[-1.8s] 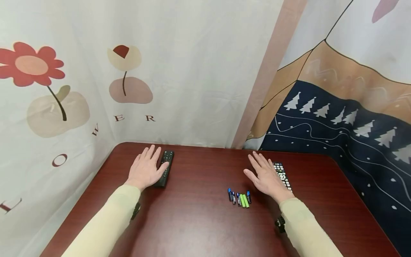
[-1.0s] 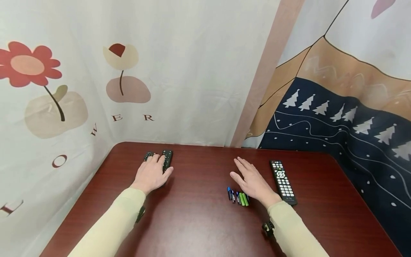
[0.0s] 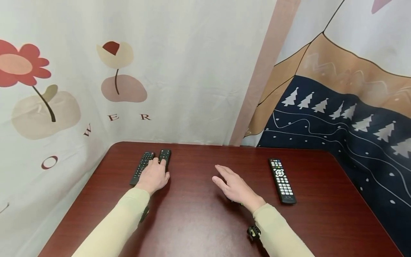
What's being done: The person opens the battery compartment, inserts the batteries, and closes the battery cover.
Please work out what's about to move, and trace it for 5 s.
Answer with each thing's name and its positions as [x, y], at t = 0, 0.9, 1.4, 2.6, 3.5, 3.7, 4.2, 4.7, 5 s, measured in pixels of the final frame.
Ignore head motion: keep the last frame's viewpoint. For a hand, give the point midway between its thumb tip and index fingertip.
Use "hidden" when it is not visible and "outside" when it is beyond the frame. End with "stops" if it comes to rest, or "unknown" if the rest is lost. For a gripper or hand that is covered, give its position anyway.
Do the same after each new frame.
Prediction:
slim black remote control: [165, 158] [165, 159] [168, 160] [193, 165] [196, 164] stops
left hand: [159, 167] [158, 166] [161, 164] [184, 163] [186, 155] [186, 152] [188, 150] stops
right hand: [209, 172] [199, 174] [197, 175] [193, 177] [194, 180] [194, 181] [195, 182] stops

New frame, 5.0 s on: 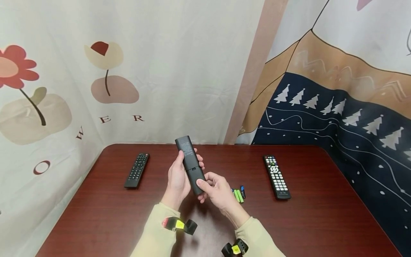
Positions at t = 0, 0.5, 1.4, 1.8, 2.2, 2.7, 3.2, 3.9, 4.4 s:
black battery cover: [196, 181] [197, 178] [199, 179] [201, 178] [207, 178] [220, 176] [236, 176] [251, 180] [256, 183]
right hand: [192, 184] [191, 185] [193, 185] [194, 184] [201, 183] [215, 181] [231, 179] [246, 182] [252, 185]

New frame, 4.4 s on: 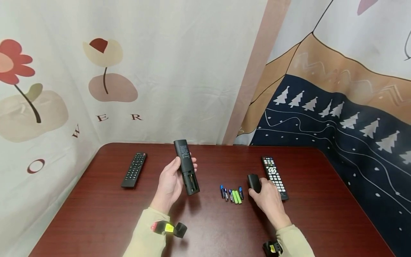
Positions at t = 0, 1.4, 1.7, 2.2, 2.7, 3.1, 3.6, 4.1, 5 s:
blue and black battery: [241, 193] [241, 193] [241, 193] [241, 193] [241, 193] [242, 190] [242, 189] [242, 188] [233, 186]
right hand: [251, 186] [251, 188] [248, 187] [239, 189] [236, 191] [236, 190] [236, 190] [235, 189] [227, 185]

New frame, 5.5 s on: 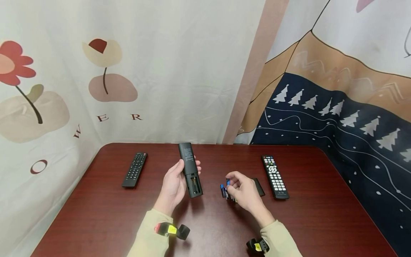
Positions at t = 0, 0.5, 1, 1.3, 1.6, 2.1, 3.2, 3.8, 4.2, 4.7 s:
blue and black battery: [228, 185] [221, 186] [216, 186] [213, 186] [210, 186] [206, 186] [199, 187] [197, 187] stops
right hand: [223, 184] [215, 184] [209, 184] [206, 184] [203, 184] [199, 183] [193, 185] [190, 187] stops

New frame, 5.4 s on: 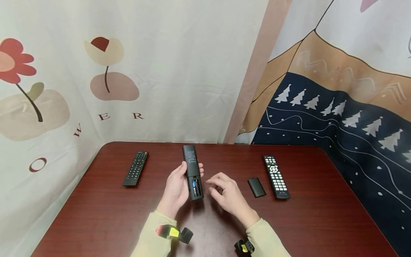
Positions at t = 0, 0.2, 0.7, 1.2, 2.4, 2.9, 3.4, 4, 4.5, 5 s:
blue and black battery: hidden hidden hidden [223, 188] [223, 188] [219, 187] [213, 186] [210, 184] [206, 186] [202, 190]
right hand: [202, 186] [206, 186] [214, 186] [217, 188] [215, 189] [211, 187] [210, 185] [208, 184] [203, 188] [197, 193]

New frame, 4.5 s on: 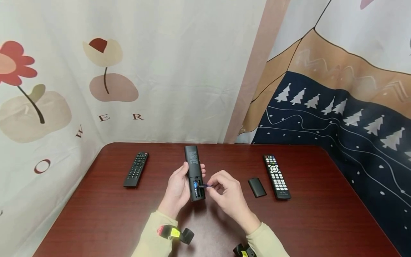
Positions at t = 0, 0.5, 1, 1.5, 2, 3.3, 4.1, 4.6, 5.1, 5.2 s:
right hand: [203, 188] [197, 193] [195, 195] [198, 193] [195, 193] [198, 193] [212, 185] [223, 181] [232, 180] [235, 180]

